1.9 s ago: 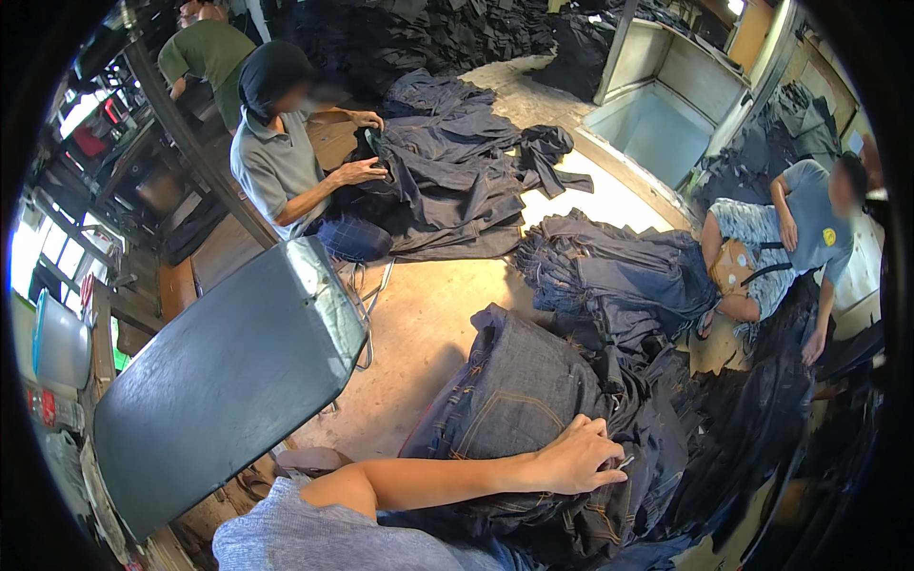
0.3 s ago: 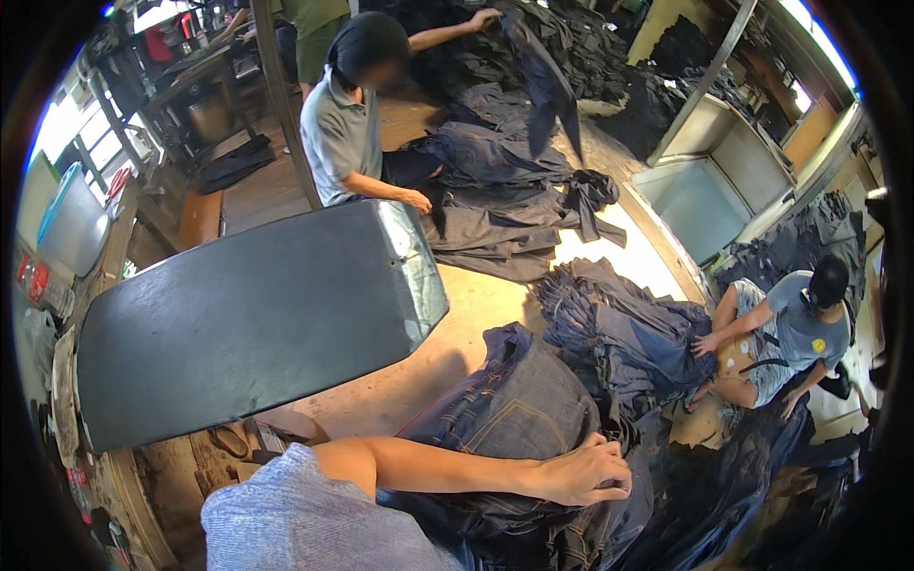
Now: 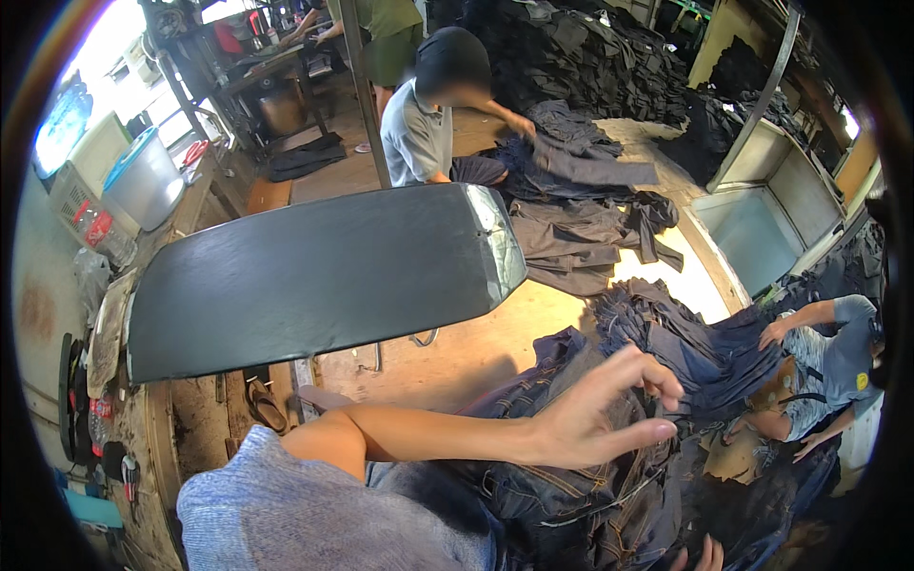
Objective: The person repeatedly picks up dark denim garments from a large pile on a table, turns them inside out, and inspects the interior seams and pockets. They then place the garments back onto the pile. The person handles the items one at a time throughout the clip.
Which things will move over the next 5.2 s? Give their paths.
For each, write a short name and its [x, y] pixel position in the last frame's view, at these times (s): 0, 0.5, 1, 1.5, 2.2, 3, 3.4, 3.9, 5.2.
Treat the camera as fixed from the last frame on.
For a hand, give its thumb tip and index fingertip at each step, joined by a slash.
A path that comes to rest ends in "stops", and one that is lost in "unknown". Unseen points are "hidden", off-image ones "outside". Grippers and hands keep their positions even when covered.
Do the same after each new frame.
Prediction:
dark denim jeans: [578, 485] [578, 485] [578, 485] [578, 485] [668, 433] [612, 433] [650, 456] [625, 433] [779, 354]
dark denim jeans: hidden hidden hidden hidden hidden hidden hidden [607, 436] [770, 347]
thin gray fabric strip: [607, 507] [607, 507] [607, 507] [520, 555] hidden hidden hidden hidden hidden
left hand: [664, 439]/[675, 401] outside outside/[628, 554] [515, 493]/[562, 495] [595, 399]/[575, 387] [572, 391]/[581, 388] [544, 429]/[545, 410] [599, 395]/[610, 407] [665, 422]/[661, 435]
right hand: [687, 553]/[707, 543] [609, 494]/[642, 453] [633, 503]/[641, 495] outside [720, 448]/[731, 424] [608, 489]/[641, 453] [641, 476]/[660, 459] [573, 489]/[640, 450] [862, 341]/[852, 334]

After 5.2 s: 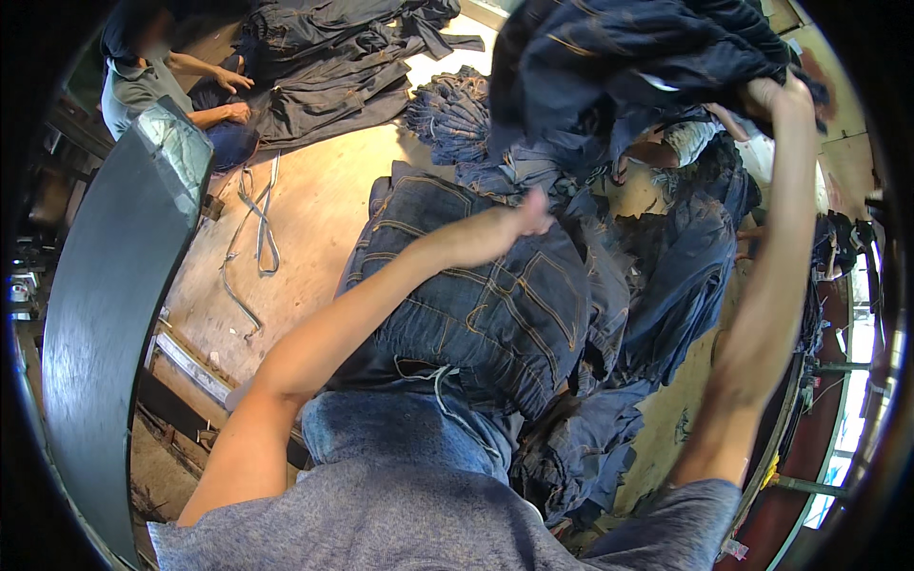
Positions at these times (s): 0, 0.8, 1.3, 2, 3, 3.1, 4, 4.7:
dark denim jeans: [614, 64] [524, 278] [529, 260] [580, 171] hidden hidden hidden hidden
dark denim jeans: [628, 71] [509, 339] [509, 339] [509, 339] [540, 273] [544, 276] [528, 264] [726, 169]
left hand: [538, 195]/[545, 209] [414, 287]/[403, 200] [502, 237]/[488, 219] [532, 273]/[559, 194] [486, 267]/[466, 247] [500, 226]/[476, 212] [490, 285]/[482, 268] [450, 383]/[482, 292]
right hand: [755, 57]/[736, 50] [599, 451]/[585, 420] [541, 255]/[527, 236] [676, 139]/[666, 131] [601, 298]/[600, 272] [572, 284]/[577, 247] [570, 305]/[560, 269] [807, 178]/[811, 163]

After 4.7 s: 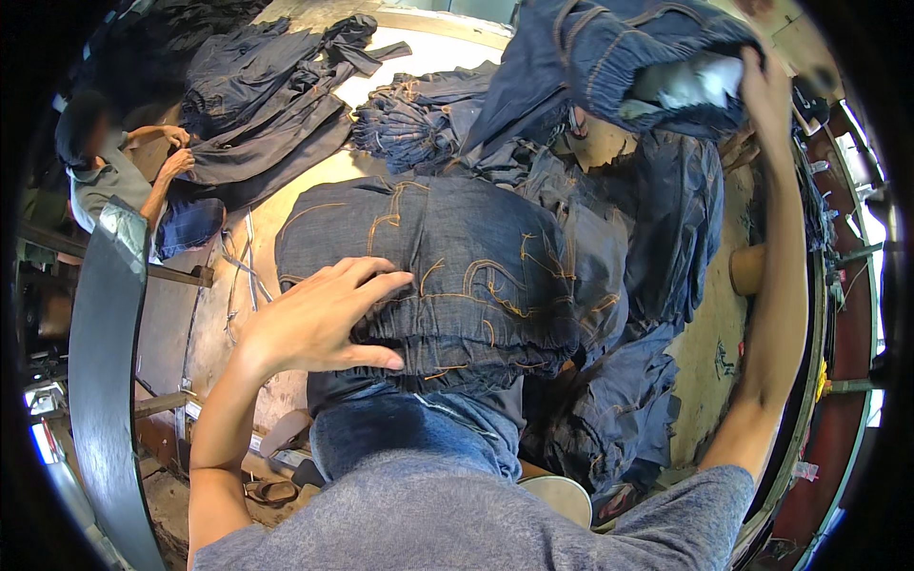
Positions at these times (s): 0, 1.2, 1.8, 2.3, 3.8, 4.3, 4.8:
dark denim jeans: [436, 257] [453, 270] [449, 264] [734, 199] hidden hidden hidden
dark denim jeans: [450, 354] [450, 354] [450, 354] [450, 354] [452, 281] [548, 144] [799, 299]
left hand: [397, 371]/[408, 277] [372, 235]/[369, 227] [442, 166]/[423, 142] [403, 328]/[404, 265] [452, 207]/[437, 193] [428, 223]/[438, 157] [367, 238]/[363, 216]
right hand: [740, 46]/[740, 31] [567, 273]/[568, 261] [501, 168]/[505, 161] [857, 233]/[855, 228] [507, 230]/[488, 201] [672, 97]/[662, 96] [867, 364]/[868, 359]

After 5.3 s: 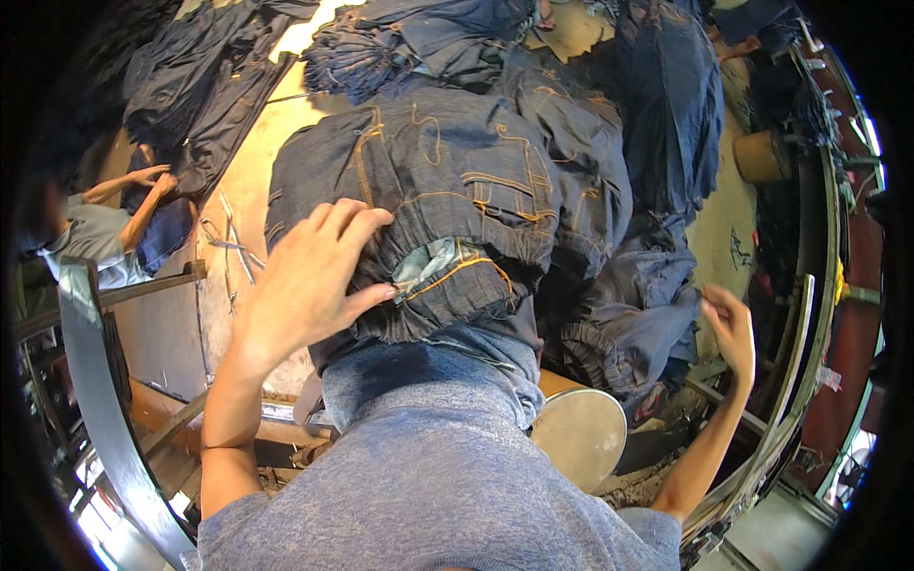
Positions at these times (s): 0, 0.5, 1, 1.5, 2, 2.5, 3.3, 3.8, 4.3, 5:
dark denim jeans: [421, 214] [408, 213] [424, 189] [498, 80] [804, 218] [632, 315] hidden hidden hidden hidden
dark denim jeans: hidden hidden hidden hidden hidden hidden [330, 12] hidden [368, 208] [351, 192]
dark denim jeans: hidden hidden hidden [420, 195] [420, 195] [420, 195] [343, 17] hidden hidden hidden
left hand: [382, 285]/[381, 218] [365, 163]/[364, 131] [341, 173]/[351, 133] [378, 172]/[325, 102] [400, 319]/[431, 240] [400, 287]/[430, 220] outside unknown
right hand: [702, 308]/[705, 290] [476, 177]/[448, 130] [474, 156]/[451, 127] outside [880, 309]/[882, 297] [688, 371]/[691, 352] [447, 224]/[452, 172] [481, 181]/[486, 149] [590, 112]/[577, 77] [405, 245]/[404, 218]

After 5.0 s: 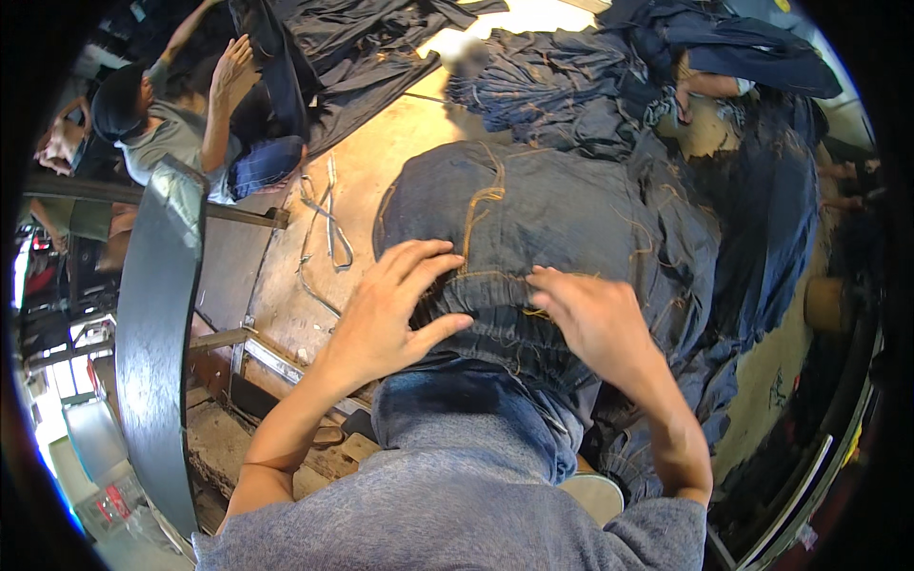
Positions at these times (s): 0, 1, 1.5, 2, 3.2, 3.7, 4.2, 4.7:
dark denim jeans: [500, 236] [641, 104] [800, 252] hidden hidden hidden hidden hidden
dark denim jeans: [500, 335] [500, 335] [525, 245] [522, 210] [519, 191] [516, 182] [722, 104] [693, 241]
left hand: [463, 324]/[457, 255] [514, 320]/[507, 274] [458, 248]/[455, 216] [476, 138]/[475, 128] [596, 236]/[625, 214] [585, 237]/[602, 226] [503, 301]/[506, 251] [444, 308]/[446, 255]
right hand: [531, 304]/[537, 279] [741, 51]/[741, 56] [866, 317]/[876, 299] [648, 210]/[642, 169] [620, 157]/[592, 134] [620, 160]/[592, 136] unknown

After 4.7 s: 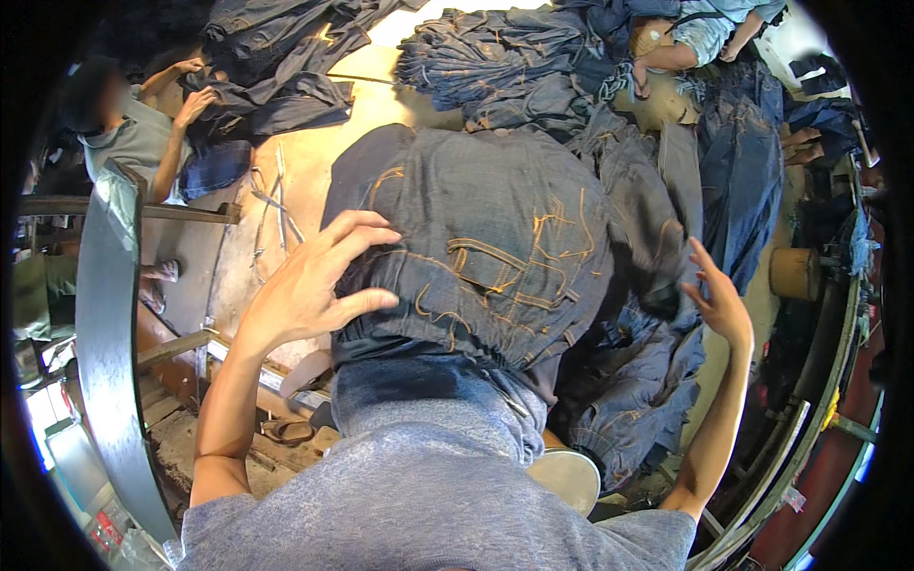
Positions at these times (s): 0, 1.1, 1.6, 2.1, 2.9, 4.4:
dark denim jeans: [471, 243] [430, 225] [450, 213] [544, 310] [628, 405] hidden
left hand: [389, 296]/[389, 240] [443, 305]/[492, 248] [491, 321]/[506, 274] [373, 275]/[373, 228] [386, 304]/[413, 235] [470, 262]/[469, 196]
right hand: [694, 265]/[693, 229] [502, 210]/[465, 176] [577, 157]/[542, 128] unknown

